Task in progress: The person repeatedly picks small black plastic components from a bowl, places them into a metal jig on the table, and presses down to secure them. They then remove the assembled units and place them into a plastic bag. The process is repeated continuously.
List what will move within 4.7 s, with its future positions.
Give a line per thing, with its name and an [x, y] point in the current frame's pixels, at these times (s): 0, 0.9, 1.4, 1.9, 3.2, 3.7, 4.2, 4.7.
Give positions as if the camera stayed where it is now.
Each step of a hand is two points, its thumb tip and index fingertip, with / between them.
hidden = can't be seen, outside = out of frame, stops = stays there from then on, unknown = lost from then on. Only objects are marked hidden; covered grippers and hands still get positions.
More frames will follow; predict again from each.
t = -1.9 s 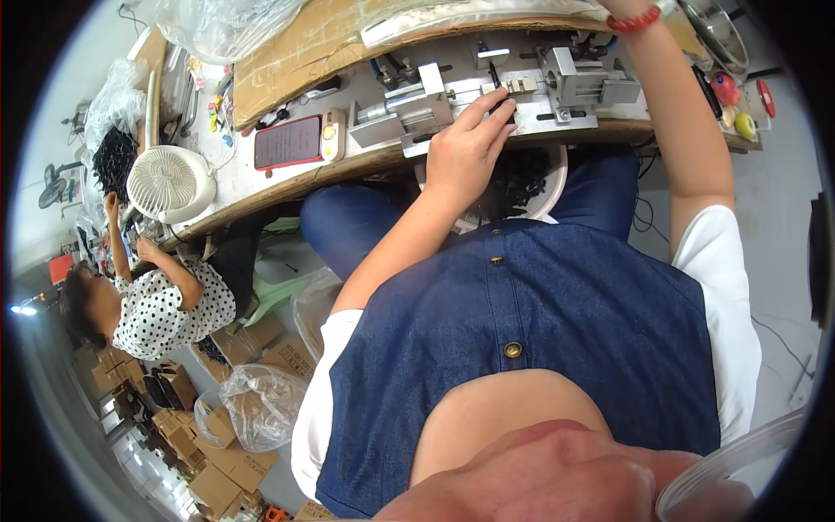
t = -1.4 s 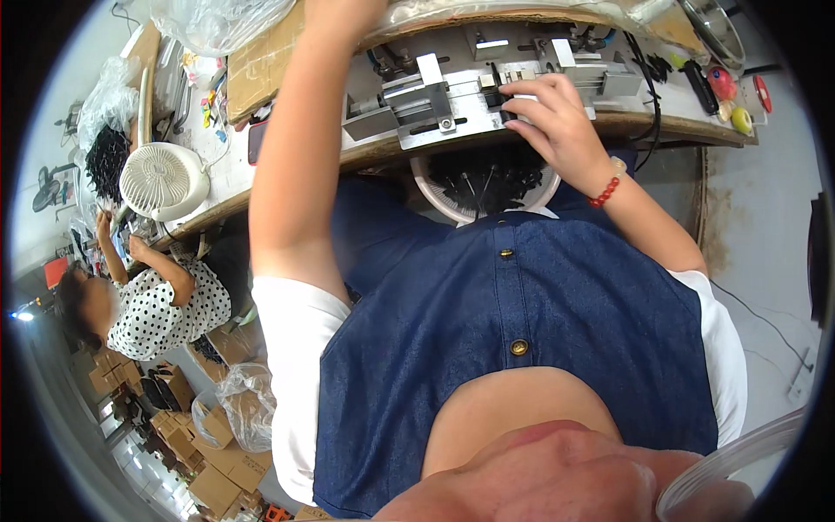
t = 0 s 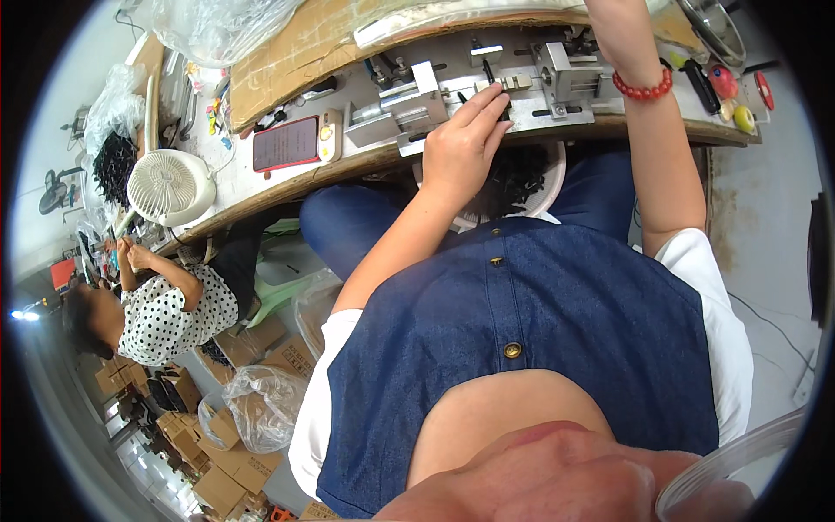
black plastic stem with cap: hidden hidden [421, 7] [492, 83] hidden hidden hidden hidden
black plastic stem with cap: hidden hidden hidden hidden hidden hidden [491, 85] [499, 110]
left hand: [506, 123]/[504, 100] outside [432, 18]/outside [500, 124]/[506, 106] outside [423, 9]/outside [502, 123]/[505, 104] [453, 11]/outside
right hand: outside [511, 124]/[505, 111] outside outside [511, 31]/[514, 19] outside [585, 19]/outside [531, 125]/[530, 108]

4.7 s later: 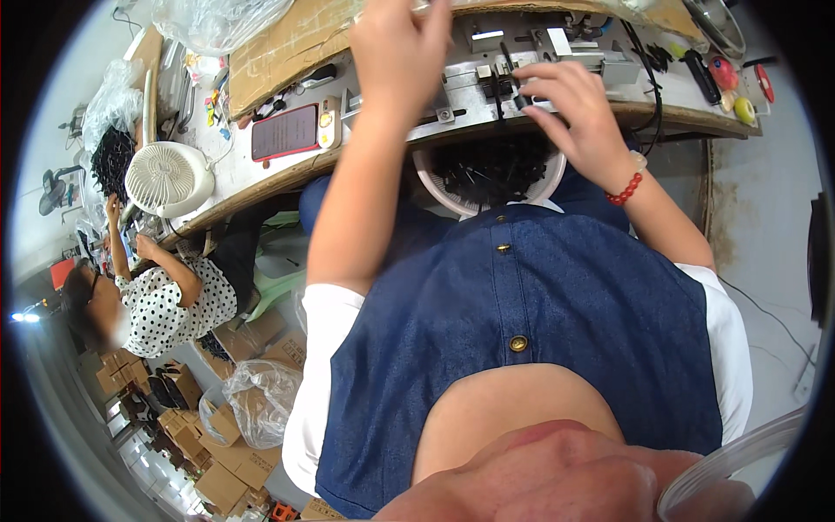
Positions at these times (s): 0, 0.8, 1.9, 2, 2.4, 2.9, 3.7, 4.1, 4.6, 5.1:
black plastic stem with cap: hidden hidden hidden hidden hidden hidden [488, 67] [485, 114] hidden hidden
black plastic stem with cap: hidden hidden hidden hidden hidden hidden hidden [476, 46] [490, 66] hidden
left hand: outside [494, 98]/[499, 76] outside outside [499, 111]/[501, 89] [505, 109]/[506, 87] outside [484, 85]/[484, 62] [509, 108]/[505, 89] outside
right hand: [531, 109]/[529, 91] outside [515, 109]/[503, 96] [515, 109]/[504, 96] outside outside [514, 112]/[504, 95] outside outside [518, 114]/[509, 98]

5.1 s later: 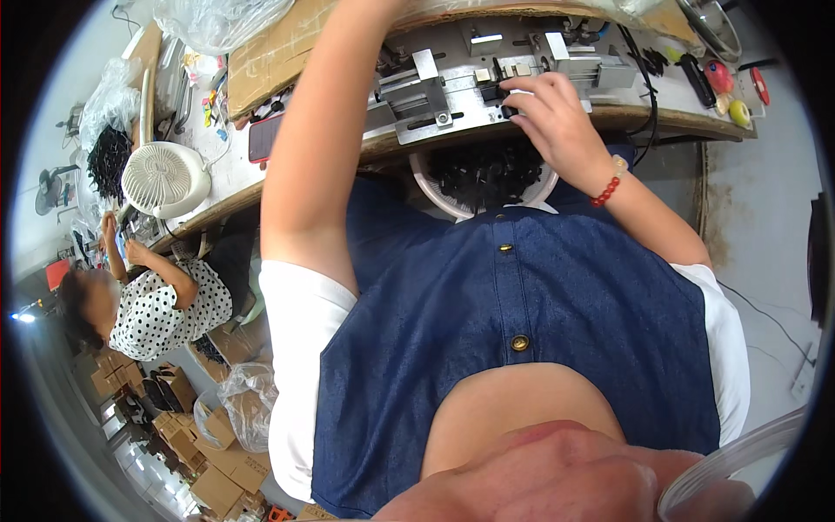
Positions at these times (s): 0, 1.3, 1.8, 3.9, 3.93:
black plastic stem with cap: hidden [493, 68] [498, 88] hidden hidden
left hand: outside [502, 112]/[508, 94] [482, 121]/[496, 103] [407, 152]/[416, 148] [412, 155]/[420, 151]
right hand: [521, 117]/[513, 101] outside [531, 97]/[523, 76] [516, 203]/[507, 196] [520, 194]/[512, 185]

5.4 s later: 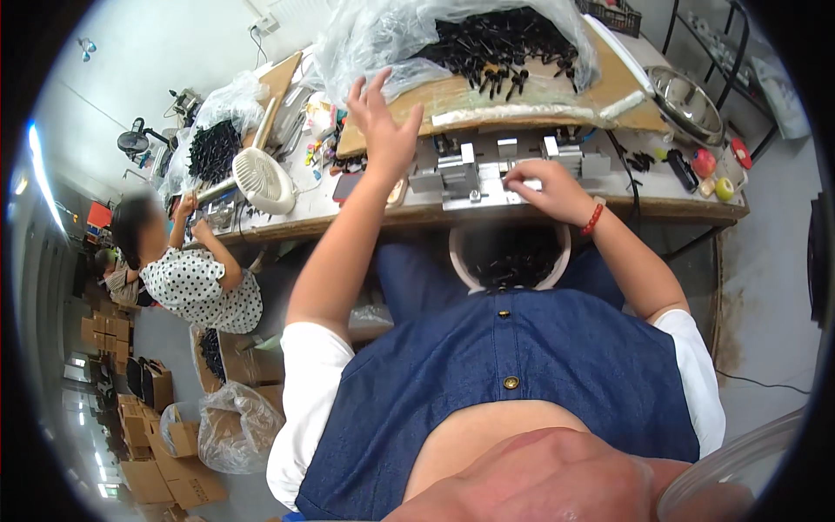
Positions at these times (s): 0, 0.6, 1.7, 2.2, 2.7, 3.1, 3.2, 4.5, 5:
large clear plastic bag: [391, 39] [400, 26] [468, 21] [480, 58] [422, 34] [395, 46] [394, 51] [414, 81] [380, 72]
pile of black plastic stems: [502, 46] [502, 46] [555, 70] [532, 63] [506, 56] [492, 48] [492, 48] [496, 58] [490, 64]
left hand: [421, 107]/[389, 71] [431, 21]/[435, 22] outside [443, 42]/[452, 39] [403, 24]/[423, 24] [346, 20]/[343, 20] [349, 42]/[334, 45] [390, 36]/[393, 39] [345, 43]/[313, 32]
right hand: [513, 187]/[510, 182] [477, 15]/outside [457, 94]/[452, 66] [477, 79]/[470, 66] [507, 31]/[502, 12] outside [529, 2]/outside [517, 15]/[515, 12] [527, 28]/[535, 23]

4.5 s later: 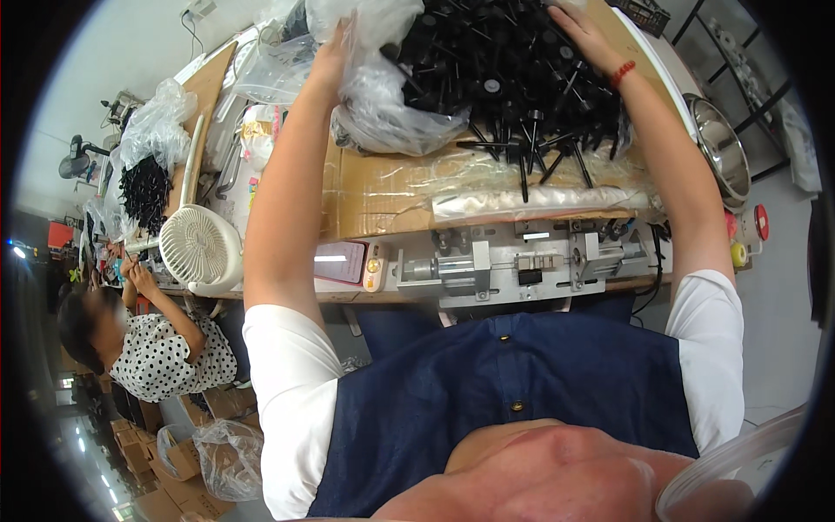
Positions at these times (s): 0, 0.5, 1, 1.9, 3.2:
large clear plastic bag: [376, 85] [329, 95] [297, 93] [317, 115] [317, 115]
pile of black plastic stems: [509, 72] [502, 85] [511, 111] [538, 141] [538, 141]
left hand: [342, 25]/[345, 25] [267, 57]/[218, 43] [369, 124]/[376, 93] [442, 134]/[442, 127] [506, 324]/[509, 306]
right hand: [546, 9]/outside [564, 36]/[574, 27] [528, 60]/[528, 50] [637, 38]/[624, 34] [608, 194]/[608, 174]

